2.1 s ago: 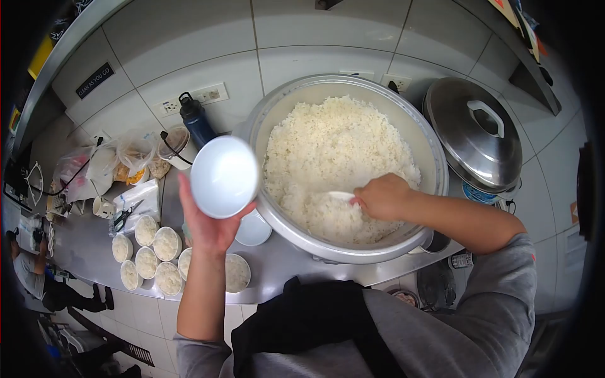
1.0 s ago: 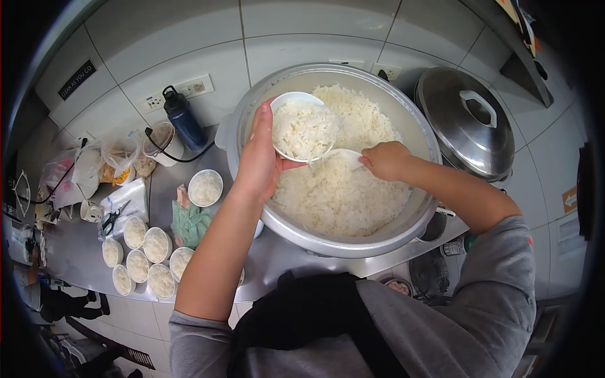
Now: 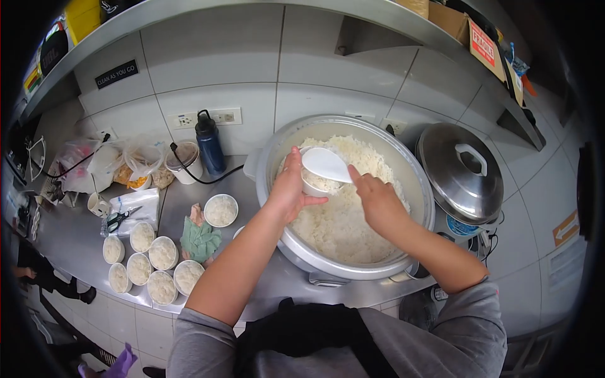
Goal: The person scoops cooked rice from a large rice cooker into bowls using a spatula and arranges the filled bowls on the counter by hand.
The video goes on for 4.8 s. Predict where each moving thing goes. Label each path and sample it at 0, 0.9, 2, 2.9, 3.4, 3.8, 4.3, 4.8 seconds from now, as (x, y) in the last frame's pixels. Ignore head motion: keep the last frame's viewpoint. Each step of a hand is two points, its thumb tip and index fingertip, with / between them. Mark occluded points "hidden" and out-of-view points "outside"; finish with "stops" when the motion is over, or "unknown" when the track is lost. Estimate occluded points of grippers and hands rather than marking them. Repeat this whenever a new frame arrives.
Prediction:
white plastic rice spatula: (333, 167) (365, 247) (343, 161) (338, 159) (388, 163) (414, 183) (383, 199) (370, 186)
white bowl: (319, 174) (318, 165) (320, 170) (322, 176) (337, 190) (341, 188) (333, 203) (296, 205)
left hand: (295, 149)/(304, 154) (293, 145)/(308, 142) (294, 147)/(315, 153) (294, 156)/(321, 157) (305, 190)/(336, 173) (316, 211)/(332, 183) (310, 213)/(306, 188) (253, 217)/(269, 199)
right hand: (368, 196)/(354, 172) (375, 243)/(390, 241) (388, 171)/(361, 151) (374, 187)/(360, 165) (401, 197)/(403, 170) (421, 217)/(427, 188) (407, 223)/(402, 202) (376, 215)/(378, 192)

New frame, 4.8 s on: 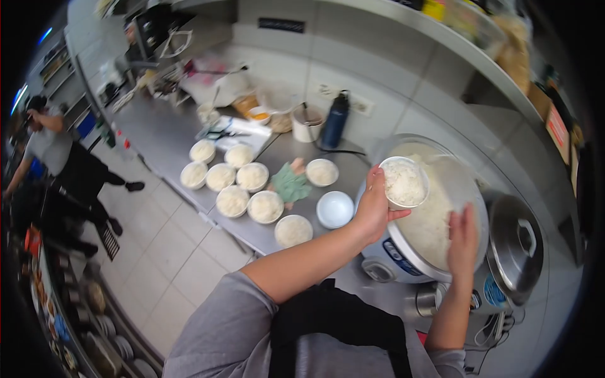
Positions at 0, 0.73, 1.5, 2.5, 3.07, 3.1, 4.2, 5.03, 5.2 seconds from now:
white plastic rice spatula: (456, 194) (495, 232) (474, 225) (406, 208) (448, 195) (452, 185) (444, 214) (464, 171) (448, 165)
white bowl: (402, 182) (173, 194) (182, 155) stops
white bowl: (335, 210) (335, 210) (335, 210) (412, 149) (428, 175) (428, 177) (425, 165) stops
left hand: (378, 167)/(387, 167) (159, 200)/(164, 199) (288, 164)/(289, 161) (392, 132)/(398, 139) (424, 151)/(421, 159) (423, 151)/(420, 161) (412, 144)/(413, 150) (416, 146)/(419, 152) (416, 146)/(418, 153)
right hand: (452, 215)/(458, 204) (485, 258)/(492, 252) (470, 245)/(478, 238) (417, 217)/(421, 220) (459, 205)/(462, 211) (463, 196)/(466, 202) (457, 222)/(457, 228) (469, 187)/(466, 178) (456, 185)/(456, 171)

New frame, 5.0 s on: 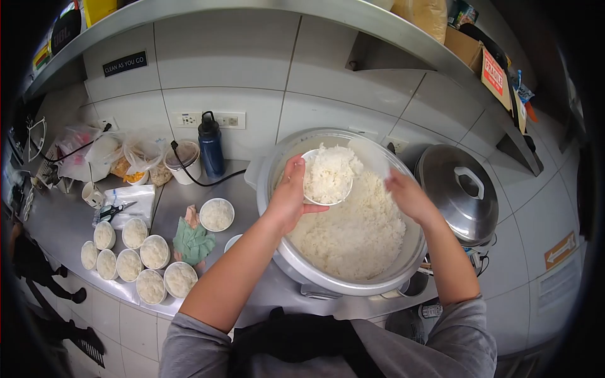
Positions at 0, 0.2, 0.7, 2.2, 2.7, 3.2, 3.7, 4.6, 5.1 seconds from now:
white plastic rice spatula: (374, 161) (350, 163) (366, 198) (343, 188) (347, 168) (344, 160) (364, 174) (372, 205) (323, 226)
white bowl: (325, 178) (325, 178) (314, 170) (321, 176) (323, 180) (324, 183) (318, 188) (296, 207) (292, 223)
left hand: (300, 159)/(309, 159) (301, 160)/(308, 160) (290, 156)/(300, 156) (294, 159)/(308, 159) (296, 160)/(311, 162) (301, 159)/(315, 157) (286, 179)/(303, 169) (265, 240)/(274, 203) (262, 243)/(258, 216)
right hand: (387, 178)/(380, 167) (369, 184)/(363, 167) (379, 201)/(384, 201) (380, 205)/(367, 188) (376, 187)/(372, 176) (389, 177)/(378, 159) (382, 199)/(375, 181) (376, 246)/(378, 215) (358, 258)/(353, 239)

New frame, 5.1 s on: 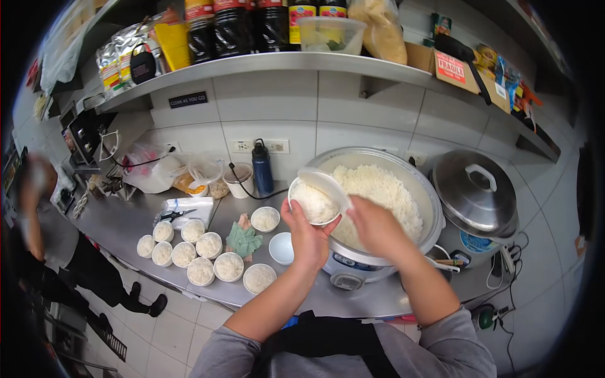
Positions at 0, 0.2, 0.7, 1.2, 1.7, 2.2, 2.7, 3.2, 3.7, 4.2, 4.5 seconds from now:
white plastic rice spatula: (329, 189) (376, 163) (385, 250) (365, 183) (397, 193) (460, 207) (452, 204) (370, 208) (380, 190) (383, 192) (374, 221)
white bowl: (315, 199) (310, 200) (310, 204) (316, 209) (246, 237) (142, 272) (145, 249) stops
white bowl: (283, 248) (283, 248) (283, 248) (283, 248) (283, 248) (283, 248) (283, 248) (283, 248) (255, 206) (342, 175) (342, 176)
left hand: (291, 201)/(292, 194) (292, 199)/(289, 196) (278, 204)/(299, 193) (285, 205)/(307, 197) (210, 237)/(238, 225) (131, 279)/(138, 277) (134, 258)/(130, 266) (280, 246)/(279, 238) (252, 214)/(245, 205) (317, 163)/(328, 169) (320, 163)/(332, 171)
right hand: (354, 210)/(352, 201) (393, 182)/(391, 179) (403, 245)/(407, 244) (383, 199)/(382, 199) (404, 216)/(406, 205) (457, 233)/(464, 226) (446, 233)/(453, 227) (384, 219)/(382, 208) (388, 198)/(390, 200) (394, 194)/(398, 194) (387, 224)/(391, 224)

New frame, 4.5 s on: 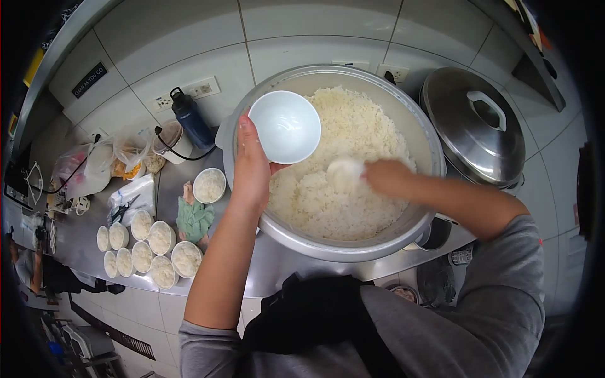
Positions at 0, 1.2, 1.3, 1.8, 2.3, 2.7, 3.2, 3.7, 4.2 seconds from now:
white plastic rice spatula: (348, 170) (333, 111) (345, 96) (370, 171) (340, 213) (303, 105) (337, 126) (337, 207) (308, 109)
white bowl: (284, 128) (309, 145) (305, 145) (294, 136) (284, 129) (290, 128) (282, 125) (286, 129) (296, 134)
left hand: (240, 115)/(271, 115) (271, 120)/(301, 136) (269, 119)/(297, 131) (256, 117)/(279, 120) (254, 117)/(267, 109) (250, 119)/(279, 121) (250, 117)/(260, 113) (248, 115)/(267, 112) (257, 118)/(275, 119)
right hand: (367, 174)/(372, 171) (359, 125)/(365, 117) (371, 105)/(379, 103) (384, 176)/(396, 175) (340, 214)/(355, 218) (347, 120)/(347, 111) (347, 131)/(355, 132) (347, 215)/(358, 210) (353, 132)/(345, 111)

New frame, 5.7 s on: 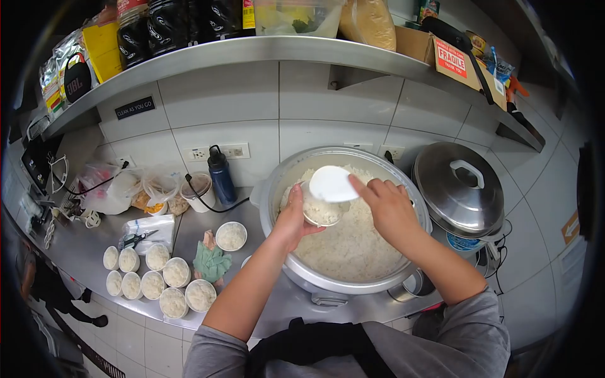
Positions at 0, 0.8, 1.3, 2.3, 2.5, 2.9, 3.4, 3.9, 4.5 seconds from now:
white plastic rice spatula: (337, 185) (344, 175) (345, 177) (369, 197) (342, 221) (342, 211) (389, 207) (402, 212) (402, 212)
white bowl: (320, 203) (319, 199) (323, 204) (321, 209) (319, 211) (291, 222) (131, 302) (116, 302) (115, 288)
left hand: (297, 185)/(306, 186) (295, 184)/(307, 182) (296, 206)/(320, 196) (293, 225)/(306, 202) (287, 222)/(310, 202) (247, 232)/(275, 212) (112, 314)/(128, 296) (109, 313)/(116, 308) (115, 310)/(119, 309)
right hand: (375, 205)/(354, 178) (373, 193)/(354, 177) (379, 206)/(364, 181) (383, 235)/(381, 208) (369, 249)/(362, 223) (365, 244)/(357, 215) (402, 237)/(403, 218) (411, 234)/(412, 216) (409, 233)/(411, 216)

